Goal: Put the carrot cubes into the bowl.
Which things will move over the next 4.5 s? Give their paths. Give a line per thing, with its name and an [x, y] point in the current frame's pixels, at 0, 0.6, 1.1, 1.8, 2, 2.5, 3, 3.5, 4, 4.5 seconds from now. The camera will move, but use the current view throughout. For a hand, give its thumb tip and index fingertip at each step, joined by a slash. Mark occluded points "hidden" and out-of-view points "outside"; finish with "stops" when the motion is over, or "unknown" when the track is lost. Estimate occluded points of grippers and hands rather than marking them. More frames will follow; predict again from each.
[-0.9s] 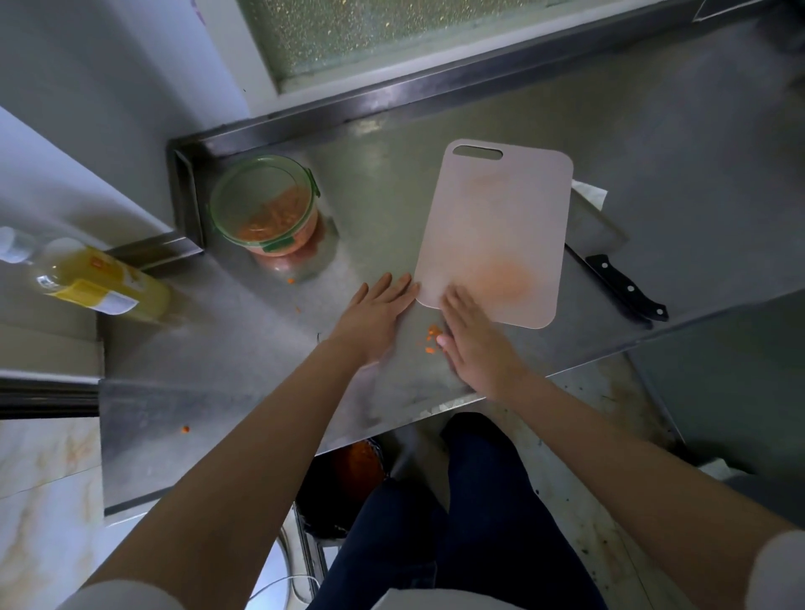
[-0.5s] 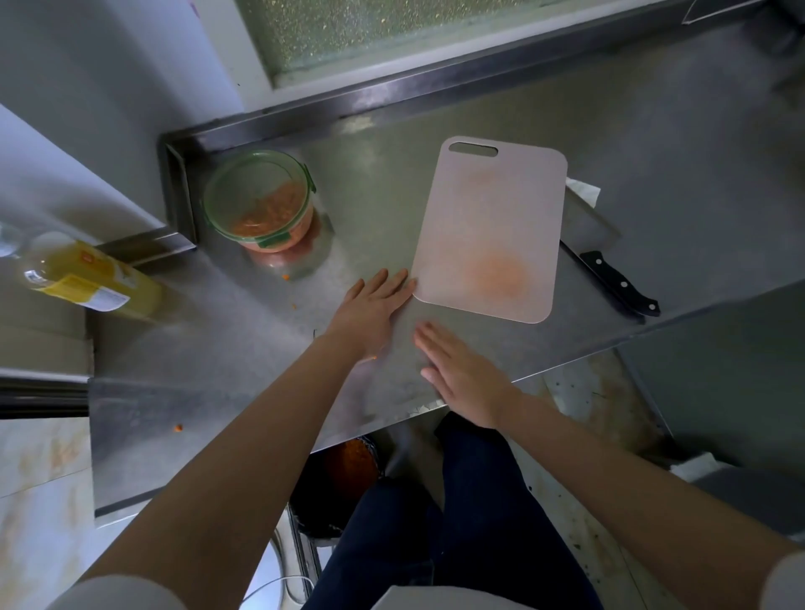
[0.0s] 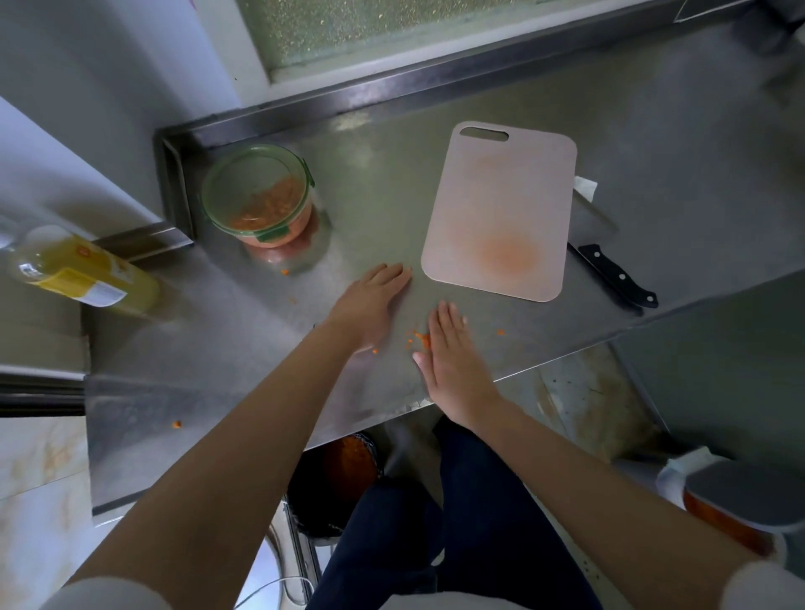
orange carrot scraps: [423, 340] [412, 341] [361, 359] [348, 373] [368, 367] [383, 368] [376, 365] [376, 365] [376, 365] [399, 375]
left hand: [379, 302]/[405, 261] [344, 347]/[334, 319] [349, 375]/[345, 341] [311, 393]/[302, 360] [296, 383]/[287, 350] [367, 363]/[361, 328] [320, 306]/[305, 278] [299, 281]/[284, 256] [347, 333]/[348, 309] [390, 344]/[389, 316]
right hand: [415, 338]/[436, 329] [402, 351]/[426, 336] [366, 370]/[388, 340] [345, 369]/[344, 334] [393, 346]/[402, 314] [385, 359]/[385, 327] [396, 337]/[410, 296] [379, 316]/[378, 279] [419, 319]/[424, 287] [450, 320]/[452, 287]

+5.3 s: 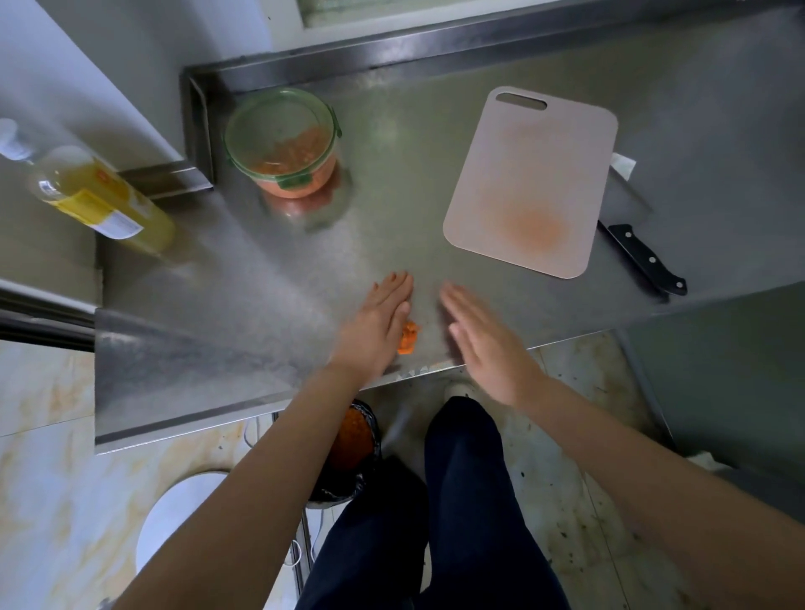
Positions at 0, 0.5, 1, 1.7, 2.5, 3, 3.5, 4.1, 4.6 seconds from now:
orange carrot scraps: [407, 338] [397, 352] [403, 349] [395, 352] [411, 395] [391, 398] [392, 398] [404, 394] [410, 394]
left hand: [403, 303]/[407, 277] [364, 320]/[369, 295] [387, 347]/[384, 317] [393, 402]/[420, 397] [403, 373]/[438, 373] [387, 380]/[420, 384] [394, 390]/[419, 384] [405, 383]/[433, 380] [413, 384]/[439, 380]
right hand: [449, 316]/[446, 294] [433, 332]/[445, 295] [457, 348]/[474, 309] [411, 301]/[403, 271] [441, 371]/[419, 340] [405, 364]/[389, 337] [452, 366]/[443, 332] [453, 377]/[456, 336] [466, 388]/[458, 353]

